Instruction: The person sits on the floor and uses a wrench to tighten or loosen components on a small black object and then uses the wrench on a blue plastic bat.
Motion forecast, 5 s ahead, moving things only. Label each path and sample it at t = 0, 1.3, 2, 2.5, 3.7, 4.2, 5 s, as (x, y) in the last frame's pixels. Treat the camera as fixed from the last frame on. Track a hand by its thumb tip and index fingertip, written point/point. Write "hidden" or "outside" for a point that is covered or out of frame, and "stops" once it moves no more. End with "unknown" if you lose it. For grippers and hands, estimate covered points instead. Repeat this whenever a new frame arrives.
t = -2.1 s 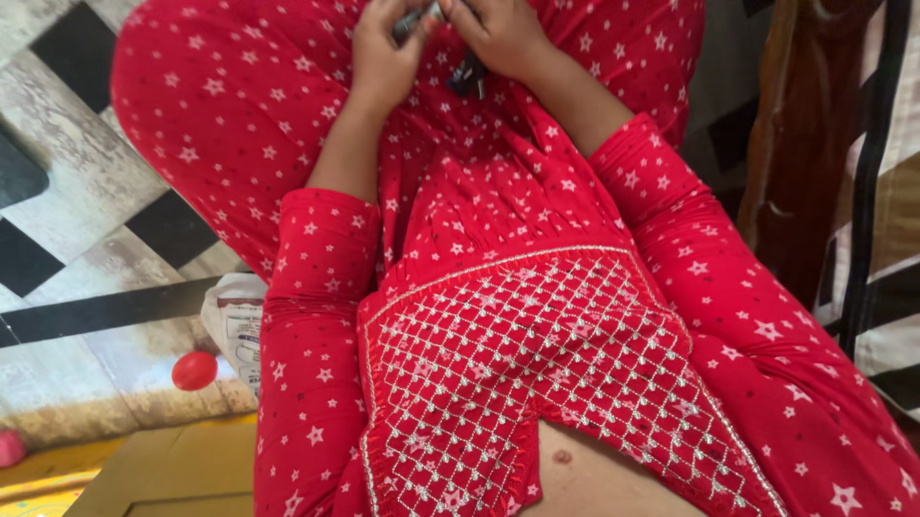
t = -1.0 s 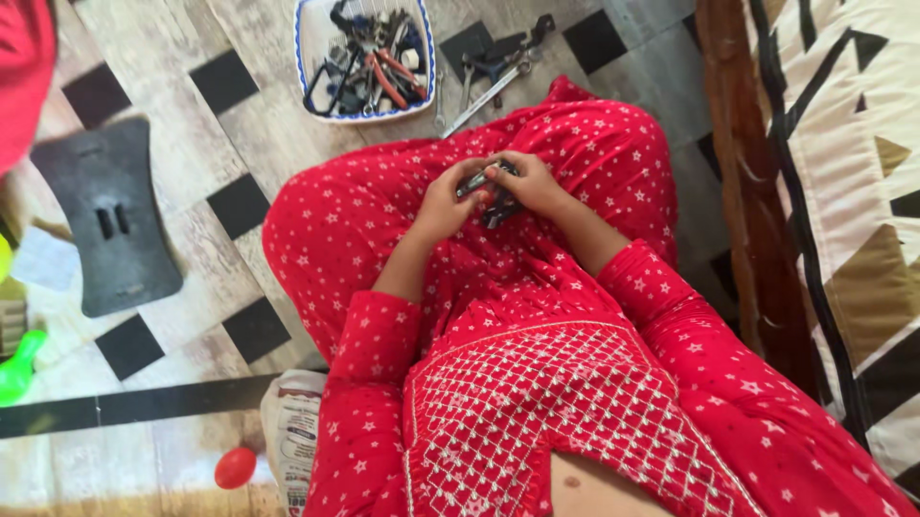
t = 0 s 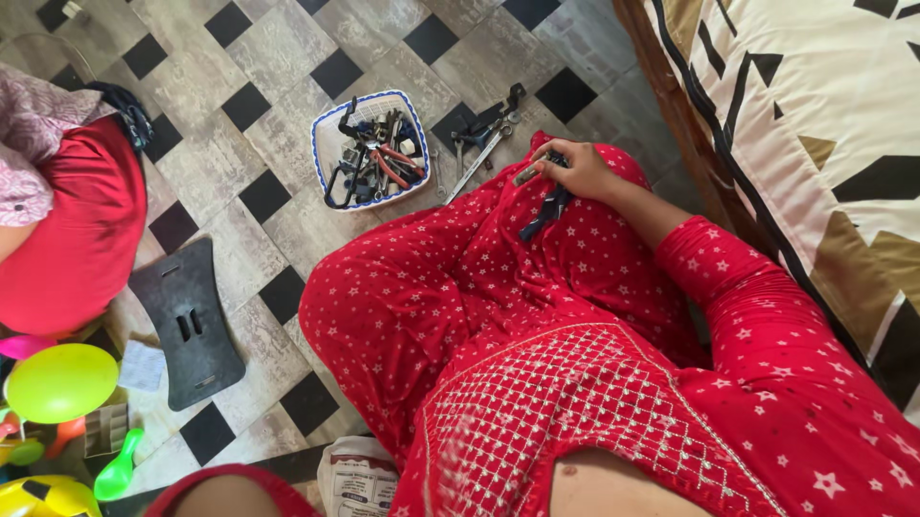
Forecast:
small black strap-like part: (548, 208) (547, 202) (513, 230) (514, 226) (518, 220) stops
small metal socket: (526, 175) (521, 161) (484, 206) (484, 204) (479, 214) (480, 208) (474, 208)
left hand: (341, 455)/(334, 467) (334, 346)/(335, 368) (474, 202)/(480, 213) (475, 196)/(486, 213) (485, 209)/(481, 210) (486, 206)/(480, 198) (482, 207)/(474, 199)
right hand: (538, 166)/(537, 157) (531, 153)/(531, 143) (487, 186)/(485, 198) (484, 188)/(482, 191) (500, 205)/(494, 189) (500, 204)/(500, 199) (494, 198)/(492, 189)

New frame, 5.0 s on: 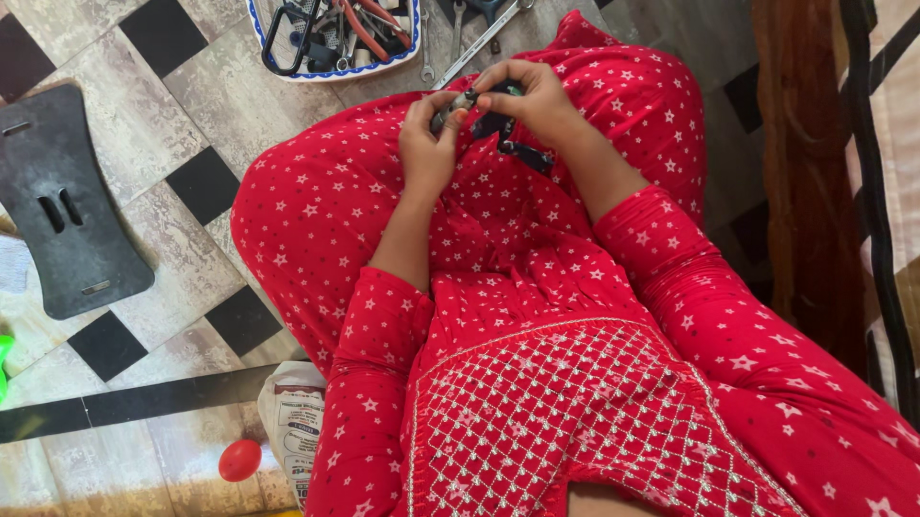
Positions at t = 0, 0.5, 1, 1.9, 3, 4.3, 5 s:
small metal socket: (450, 111) (453, 115) (463, 123) (471, 118) (453, 110) (466, 115) hidden
long silver ring wrench: (480, 42) (480, 42) (480, 42) (480, 42) (480, 42) (480, 42) (466, 22)
left hand: (462, 111)/(451, 97) (464, 119)/(455, 103) (474, 127)/(466, 111) (474, 124)/(467, 109) (461, 107)/(455, 101) (480, 108)/(466, 112) (476, 110)/(472, 123)
right hand: (481, 103)/(481, 89) (481, 115)/(477, 103) (483, 117)/(486, 98) (485, 103)/(484, 95) (484, 109)/(477, 86) (473, 93)/(475, 97) (507, 12)/outside

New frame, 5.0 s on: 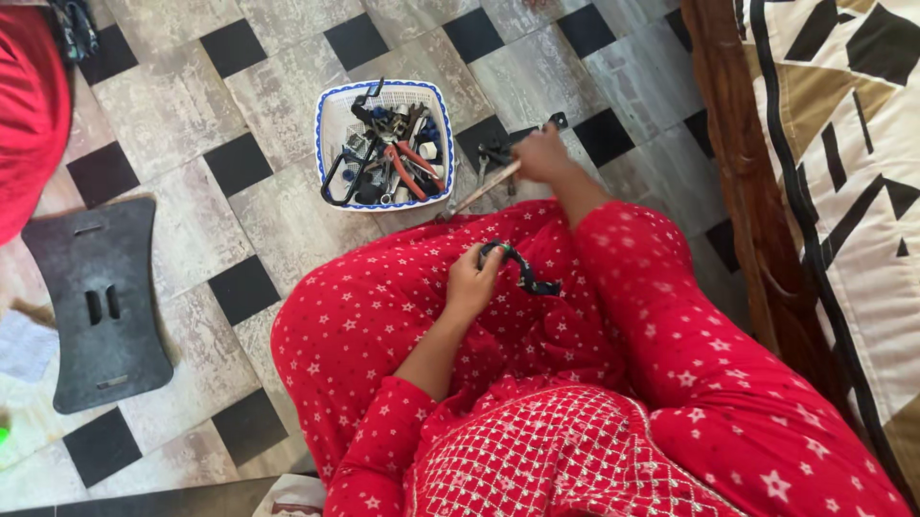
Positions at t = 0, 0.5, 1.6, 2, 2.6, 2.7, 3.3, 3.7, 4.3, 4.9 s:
small black strap-like part: (520, 269) (523, 269) (523, 258) (530, 264) (516, 274) (515, 278) (536, 278) (518, 266) (518, 268) (509, 292)
small metal socket: hidden hidden hidden hidden hidden hidden (485, 297) (486, 342) stops
long silver ring wrench: (489, 184) (626, 46) (475, 160) (479, 193) stops
blue plastic cricket bat: hidden hidden hidden hidden (4, 444) (4, 444) (4, 444) (27, 315) (65, 312) (364, 381)
left hand: (497, 250)/(492, 259) (505, 252)/(500, 262) (505, 248)/(498, 253) (483, 235)/(487, 246) (484, 246)/(470, 247) (484, 247)/(467, 237) (483, 256)/(460, 237) (188, 310)/(111, 356) (224, 396)/(161, 424) (160, 389)/(138, 362)
right hand: (520, 178)/(523, 162) (624, 77)/(623, 92) (487, 189)/(496, 169) (481, 241)/(464, 233) (486, 259)/(483, 247) (485, 262)/(477, 248) (474, 272)/(464, 266) (467, 308)/(458, 301) (468, 304)/(463, 300) (512, 247)/(520, 192)

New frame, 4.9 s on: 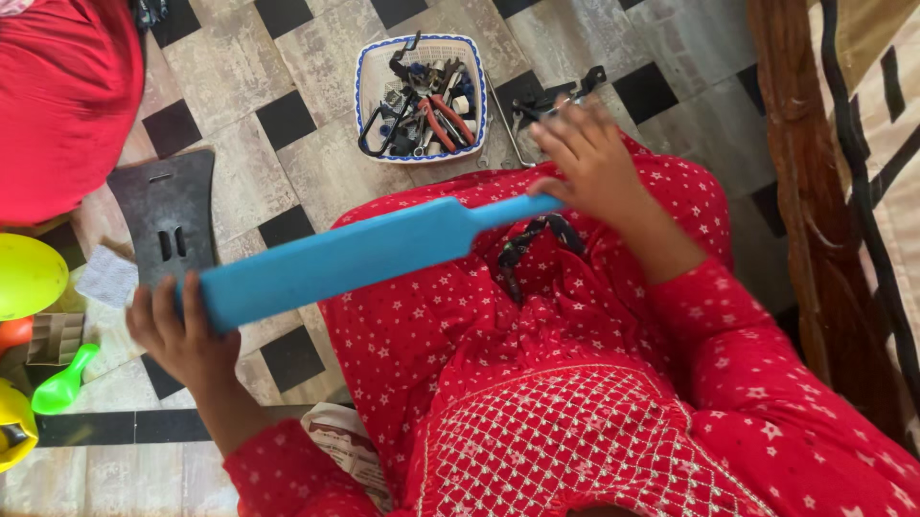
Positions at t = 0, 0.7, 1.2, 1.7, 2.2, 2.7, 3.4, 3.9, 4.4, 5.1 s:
blue plastic cricket bat: (367, 254) (511, 57) (603, 63) (590, 64) (529, 69) outside (481, 57) (416, 77) (247, 136) outside
left hand: (211, 305)/(192, 276) (467, 190)/(442, 153) (477, 201)/(459, 174) (476, 203)/(459, 178) (477, 204)/(461, 179) (475, 208)/(459, 183) (474, 206)/(459, 180) (479, 209)/(464, 182) (480, 209)/(461, 166) (481, 211)/(467, 185)
right hand: (533, 189)/(543, 132) (552, 160)/(565, 111) (579, 163)/(584, 170) (568, 138)/(573, 141) (531, 167)/(538, 143) (509, 35)/(515, 31) (554, 214)/(560, 162) (544, 211)/(551, 175) (580, 131)/(606, 132) (641, 72)/(664, 50)

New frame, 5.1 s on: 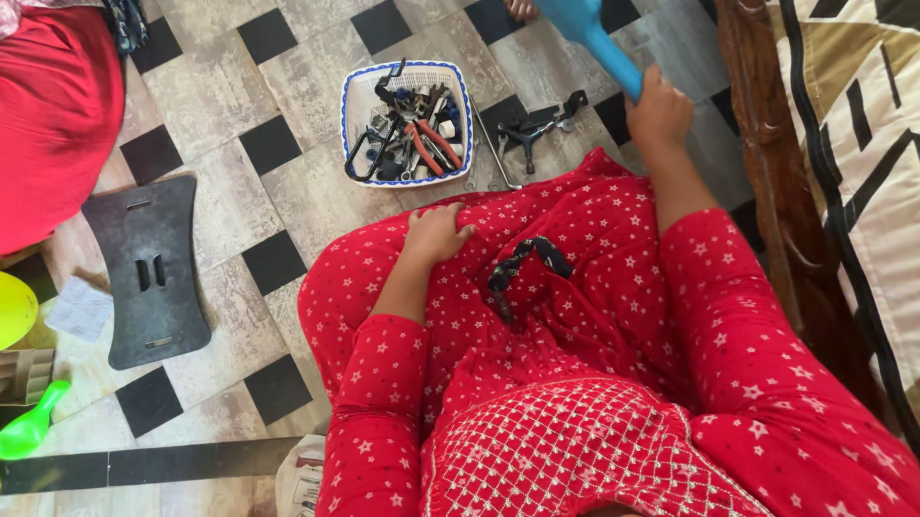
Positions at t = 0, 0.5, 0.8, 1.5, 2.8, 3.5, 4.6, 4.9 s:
small black strap-like part: (525, 254) (525, 254) (540, 262) (430, 151) (495, 169) (570, 138) (561, 161) (557, 163)
long silver ring wrench: (489, 144) (489, 144) (489, 144) (495, 128) (476, 161) (548, 158) (549, 163) (535, 165)
blue plastic cricket bat: (582, 26) (538, 71) (545, 82) (567, 69) stops
left hand: (473, 230)/(459, 204) (492, 226)/(483, 201) (537, 278)/(533, 247) (453, 158)/(434, 137) (475, 180)/(478, 175) (504, 195)/(510, 194) stops
right hand: (628, 93)/(650, 72) (575, 147)/(591, 130) (590, 145)/(599, 129) (511, 190)/(521, 173) (516, 163)/(506, 155) (547, 133)/(551, 108) (535, 133)/(540, 126) (543, 136)/(539, 121)

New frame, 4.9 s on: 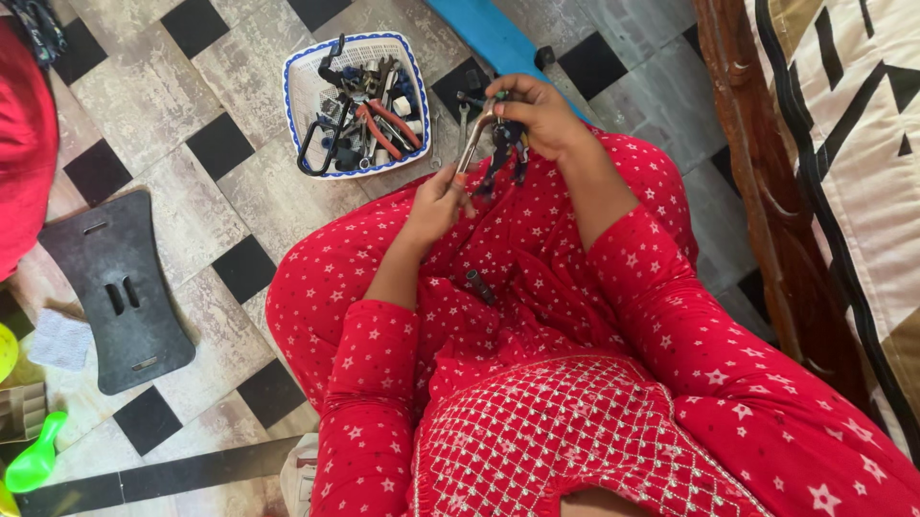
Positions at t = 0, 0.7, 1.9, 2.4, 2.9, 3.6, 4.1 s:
small black strap-like part: (505, 144) (498, 138) (503, 145) (504, 149) (502, 147) (511, 163) (500, 147)
long silver ring wrench: (463, 161) (458, 173) (468, 175) (470, 179) (467, 177) (477, 179) (459, 172)
left hand: (463, 173)/(473, 167) (459, 175)/(474, 171) (469, 181)/(474, 189) (474, 184)/(473, 191) (472, 177)/(477, 186) (478, 186)/(470, 193) (465, 173)/(463, 174)
right hand: (498, 109)/(493, 93) (494, 113)/(483, 96) (489, 124)/(480, 112) (496, 131)/(485, 123) (493, 125)/(484, 112) (509, 132)/(515, 119) (491, 116)/(486, 109)

